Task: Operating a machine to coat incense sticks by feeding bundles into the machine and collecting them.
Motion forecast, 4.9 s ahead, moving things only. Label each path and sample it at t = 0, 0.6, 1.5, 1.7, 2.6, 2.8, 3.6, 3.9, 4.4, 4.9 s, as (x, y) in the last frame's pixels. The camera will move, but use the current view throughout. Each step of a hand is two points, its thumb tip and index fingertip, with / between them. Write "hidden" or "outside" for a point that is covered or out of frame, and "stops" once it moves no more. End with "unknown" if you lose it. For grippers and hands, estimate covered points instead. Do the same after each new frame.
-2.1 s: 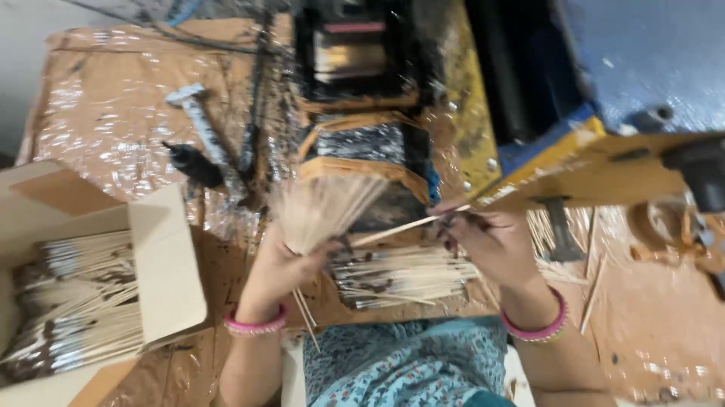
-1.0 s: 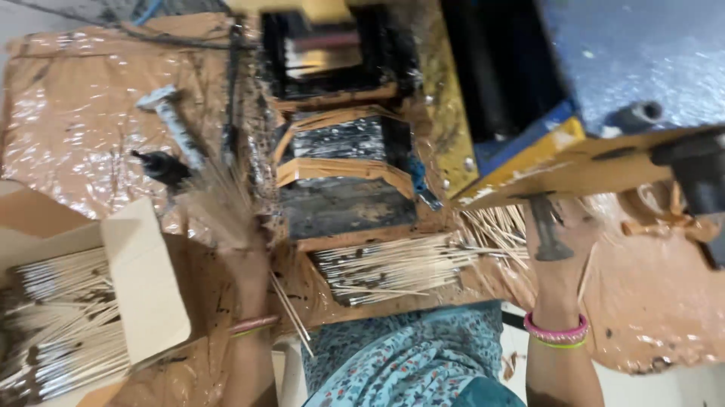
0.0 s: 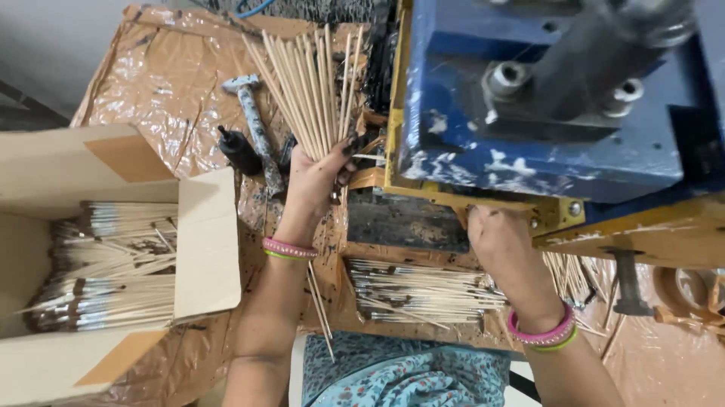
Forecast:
bundle of thin wooden sticks: (314, 99) (208, 215) (305, 97) (309, 102) (299, 181) (266, 98) (277, 172) (339, 304) (281, 95) (278, 136)
thin wooden stick: hidden (280, 183) (362, 157) (370, 159) hidden hidden hidden hidden hidden hidden
thin wooden stick: hidden hidden hidden hidden (412, 228) (371, 156) hidden hidden hidden hidden
thin wooden stick: hidden hidden hidden hidden hidden hidden hidden (410, 254) (381, 160) (410, 184)
left hand: (346, 144)/(348, 141) (281, 239)/(285, 234) (336, 149)/(337, 149) (341, 151)/(343, 148) (338, 230)/(341, 210) (313, 150)/(316, 139) (310, 196)/(307, 190) (336, 264)/(338, 257) (318, 140)/(323, 140) (321, 168)/(325, 166)
right hand: (475, 207)/(473, 209) (599, 280)/(593, 263) (465, 200)/(458, 203) (465, 187)/(456, 174) (461, 239)/(455, 230) (448, 174)/(418, 161) (570, 270)/(578, 262) (501, 293)/(512, 261) (459, 185)/(429, 165) (482, 214)/(476, 200)

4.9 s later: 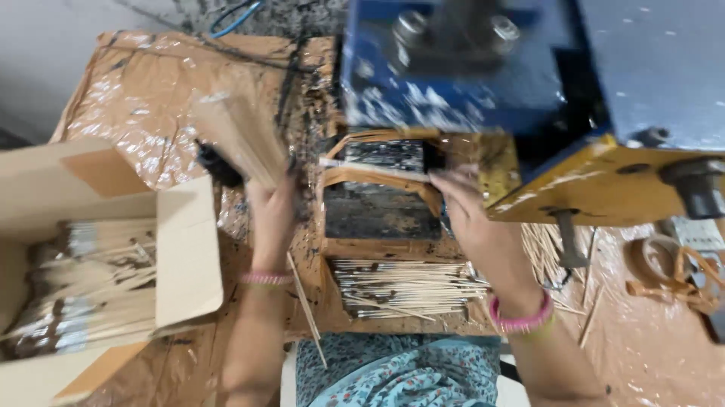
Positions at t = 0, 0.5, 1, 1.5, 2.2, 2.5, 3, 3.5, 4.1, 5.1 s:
bundle of thin wooden sticks: (247, 138) (338, 244) (255, 96) (228, 118) (302, 191) (244, 95) (245, 107) (344, 245) (249, 93) (355, 232)
thin wooden stick: hidden (401, 235) (355, 149) (365, 159) hidden hidden hidden hidden hidden hidden
thin wooden stick: hidden hidden hidden hidden (395, 220) (343, 153) (361, 149) hidden hidden hidden
thin wooden stick: hidden hidden hidden hidden hidden hidden hidden (403, 236) (349, 144) hidden
left hand: (293, 165)/(297, 163) (315, 262)/(320, 246) (295, 140)/(301, 130) (283, 161)/(284, 146) (314, 226)/(321, 218) (286, 142)/(293, 139) (287, 149)/(295, 141) (332, 265)/(332, 253) (288, 143)/(291, 138) (352, 257)/(356, 234)
right hand: (450, 190)/(443, 177) (455, 245)/(456, 221) (422, 163)/(400, 145) (441, 177)/(437, 169) (457, 223)/(451, 208) (418, 164)/(394, 145) (440, 174)/(427, 161) (470, 248)/(470, 247) (418, 163)/(398, 146) (453, 242)/(445, 228)

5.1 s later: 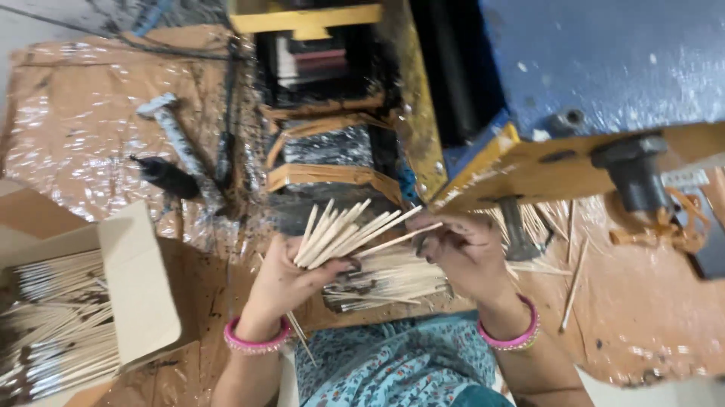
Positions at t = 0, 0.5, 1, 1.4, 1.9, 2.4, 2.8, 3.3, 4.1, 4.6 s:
bundle of thin wooden sticks: (334, 235) (218, 106) (226, 174) (142, 254) (205, 122) (205, 101) (153, 234) (217, 169) (215, 137) (328, 264)
thin wooden stick: (399, 239) (326, 152) (348, 183) hidden hidden hidden hidden hidden hidden hidden
thin wooden stick: hidden hidden hidden hidden (321, 157) (294, 146) hidden hidden hidden hidden
thin wooden stick: hidden hidden hidden hidden hidden hidden (211, 182) (340, 209) (367, 157) hidden
left hand: (334, 260)/(335, 237) (265, 151)/(265, 144) (258, 181)/(264, 177) (216, 231)/(215, 226) (258, 162)/(263, 163) (261, 144)/(267, 143) (231, 233)/(241, 226) (267, 208)/(269, 203) (263, 176)/(266, 159) (317, 269)/(307, 271)
right hand: (437, 236)/(427, 223) (387, 155)/(369, 145) (436, 182)/(416, 165) (492, 232)/(497, 212) (393, 160)/(372, 148) (402, 154)/(396, 156) (522, 223)/(533, 207) (414, 203)/(406, 190) (450, 178)/(449, 168) (432, 242)/(428, 219)

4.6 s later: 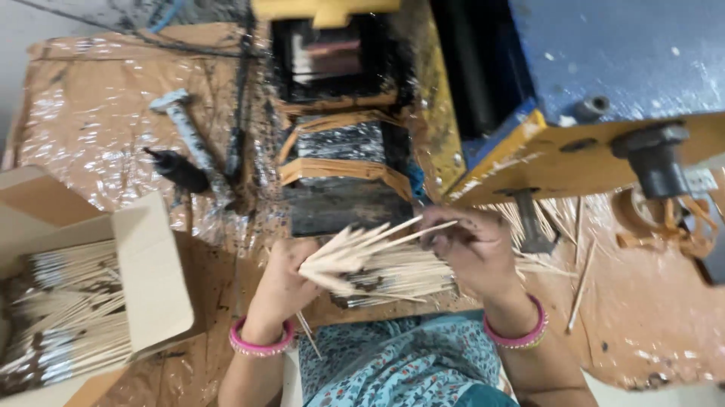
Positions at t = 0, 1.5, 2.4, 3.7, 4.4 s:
bundle of thin wooden sticks: (338, 258) (348, 229) (236, 78) (218, 85) (192, 206)
left hand: (327, 263)/(316, 265) (344, 253)/(345, 243) (271, 124)/(282, 126) (265, 137)/(272, 131) (244, 215)/(254, 217)
right hand: (442, 238)/(438, 215) (433, 236)/(435, 213) (398, 145)/(386, 129) (406, 166)/(394, 156) (516, 219)/(525, 203)

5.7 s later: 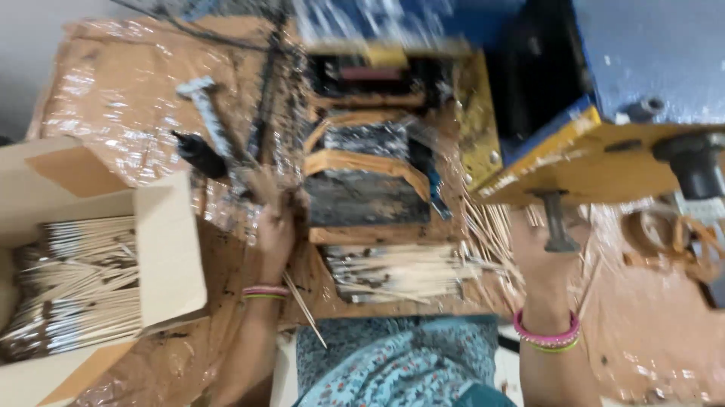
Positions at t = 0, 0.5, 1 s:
bundle of thin wooden sticks: (255, 179) (326, 285) (238, 92)
thin wooden stick: hidden (390, 242) (315, 141)
left hand: (284, 202)/(286, 193) (330, 261)/(329, 250) (288, 135)/(290, 139)
right hand: (501, 208)/(508, 194) (427, 254)/(422, 215) (419, 157)/(408, 152)

